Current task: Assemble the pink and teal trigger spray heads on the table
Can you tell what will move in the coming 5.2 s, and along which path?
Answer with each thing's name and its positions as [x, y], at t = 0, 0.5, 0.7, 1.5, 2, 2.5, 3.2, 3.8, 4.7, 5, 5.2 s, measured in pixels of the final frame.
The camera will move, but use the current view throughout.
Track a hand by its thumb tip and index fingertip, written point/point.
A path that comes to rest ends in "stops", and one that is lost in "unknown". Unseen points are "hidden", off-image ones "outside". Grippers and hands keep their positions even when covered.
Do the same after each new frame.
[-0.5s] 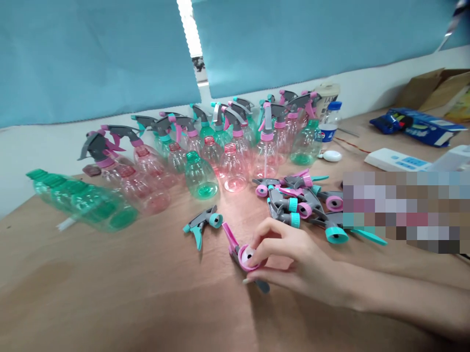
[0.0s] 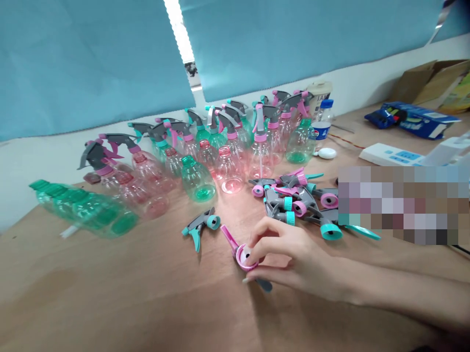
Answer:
pink and gray trigger spray head: [245, 258] [249, 248] [250, 242] [249, 232] [250, 233] [246, 232] [247, 236] [244, 232] stops
small white gasket: [247, 256] [252, 247] [252, 243] [250, 233] [251, 235] [247, 233] [251, 236] [247, 232] hidden hidden hidden
right hand: [253, 283]/[248, 273] [256, 268]/[253, 258] [256, 260]/[254, 249] [256, 238]/[251, 232] [257, 241]/[255, 238] [261, 238]/[255, 237] [262, 238]/[253, 239] [252, 230]/[251, 236] [254, 233]/[251, 238] [255, 235]/[249, 234] [256, 233]/[251, 234]

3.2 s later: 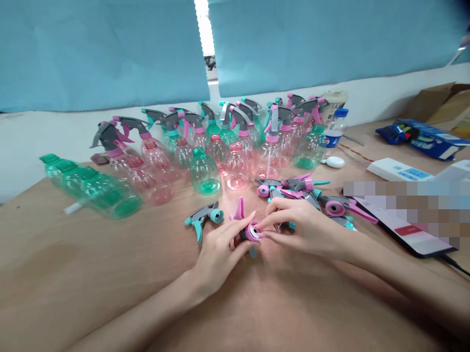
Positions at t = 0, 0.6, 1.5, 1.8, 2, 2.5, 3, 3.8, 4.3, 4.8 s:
pink and gray trigger spray head: [249, 232] [247, 228] [247, 228] [250, 228] [249, 227] [246, 224] [266, 225] [290, 208] [306, 198] [306, 198]
teal and gray trigger spray head: [203, 217] [203, 217] [203, 217] [203, 217] [203, 217] [203, 217] [203, 217] [207, 217] [230, 233] [233, 253]
small white gasket: hidden hidden hidden hidden hidden hidden [220, 217] [218, 216] [236, 226] [237, 244]
left hand: [255, 238]/[255, 214] [253, 237]/[253, 222] [252, 237]/[254, 218] [252, 237]/[256, 219] [252, 237]/[254, 216] [251, 234]/[253, 213] [267, 239]/[272, 217] [209, 223]/[208, 205] [237, 233]/[237, 219] [242, 250]/[237, 237]
right hand: [266, 235]/[256, 235] [256, 226]/[255, 231] [258, 229]/[254, 234] [259, 231]/[252, 230] [259, 229]/[254, 230] [258, 241]/[252, 232] [275, 238]/[270, 221] [316, 209]/[307, 201] [256, 237]/[251, 234] [245, 267]/[237, 242]

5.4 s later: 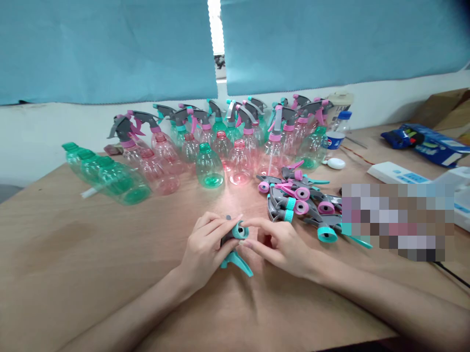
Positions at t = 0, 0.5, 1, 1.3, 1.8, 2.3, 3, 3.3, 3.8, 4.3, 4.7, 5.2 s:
right hand: [246, 245]/[240, 228] [246, 253]/[240, 226] [247, 257]/[241, 230] [246, 258]/[240, 233] [252, 250]/[252, 234] [245, 258]/[241, 237] [252, 247]/[245, 233] [252, 247]/[250, 236] [254, 238]/[246, 229] [248, 250]/[236, 229] [248, 242]/[245, 234] [249, 239]/[243, 229]

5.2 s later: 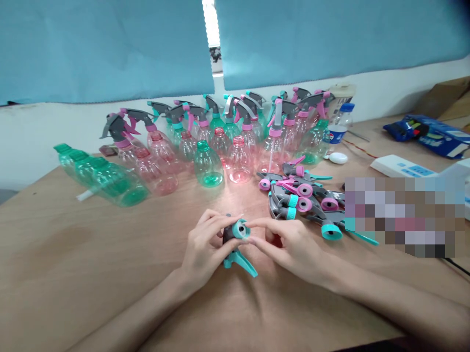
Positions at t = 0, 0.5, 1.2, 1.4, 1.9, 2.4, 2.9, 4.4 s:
teal and gray trigger spray head: [236, 236] [236, 237] [237, 237] [235, 234] [238, 238] [240, 241] [241, 247] [226, 222]
small white gasket: [242, 229] [242, 230] [242, 230] [240, 227] [244, 232] [246, 235] [250, 238] hidden
left hand: [244, 238]/[244, 220] [243, 238]/[245, 221] [245, 238]/[245, 221] [241, 236]/[242, 218] [247, 241]/[248, 222] [246, 242]/[248, 224] [253, 252]/[253, 236] [231, 225]/[223, 206]
right hand: [251, 239]/[244, 229] [248, 249]/[238, 229] [251, 241]/[243, 232] [248, 251]/[236, 227] [249, 241]/[242, 233] [249, 245]/[245, 233] [252, 243]/[252, 242] [259, 229]/[260, 233]

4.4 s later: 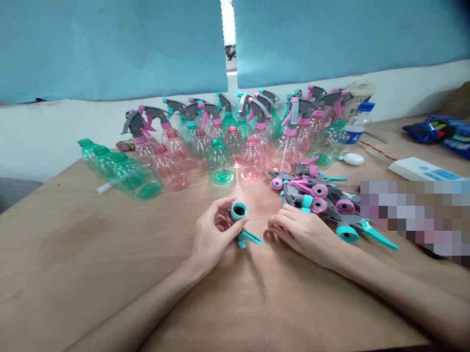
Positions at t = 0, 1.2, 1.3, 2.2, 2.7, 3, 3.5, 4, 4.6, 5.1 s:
small white gasket: hidden [275, 218] [272, 220] [238, 214] [239, 215] [238, 213] [237, 213] [237, 215] [238, 218] hidden
left hand: [245, 221]/[237, 202] [243, 227]/[242, 211] [243, 226]/[242, 210] [244, 225]/[240, 210] [244, 226]/[242, 203] [241, 223]/[241, 201] [238, 221]/[242, 198] [238, 223]/[241, 200] stops
right hand: [273, 226]/[272, 231] [278, 222]/[269, 210] [275, 224]/[270, 223] [243, 211]/[230, 216] [247, 205]/[246, 209] [247, 209]/[247, 217] [244, 210]/[245, 219] [240, 212]/[246, 220] [249, 213]/[246, 221] [242, 208]/[242, 214]

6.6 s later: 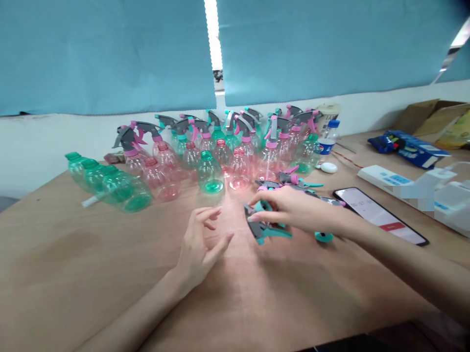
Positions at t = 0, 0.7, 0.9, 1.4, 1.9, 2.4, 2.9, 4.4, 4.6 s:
teal and gray trigger spray head: [261, 219] hidden hidden hidden [292, 191] stops
teal and gray trigger spray head: hidden [291, 219] [291, 219] [291, 219] [291, 219] [291, 219] [277, 219] [240, 230] [251, 239]
left hand: [228, 231]/[221, 212] [235, 232]/[237, 223] [246, 230]/[248, 223] [286, 225]/[280, 197] [294, 231]/[292, 201] [295, 241]/[295, 214] [264, 231]/[284, 217] [237, 236]/[236, 225] [251, 247]/[250, 228]
right hand: [254, 220]/[252, 213] [302, 175]/[318, 190] [290, 173]/[296, 172] [289, 180]/[287, 184] [310, 237]/[300, 194] [315, 252]/[304, 221] [325, 243]/[316, 232] [281, 230]/[272, 224] [276, 225]/[272, 227]

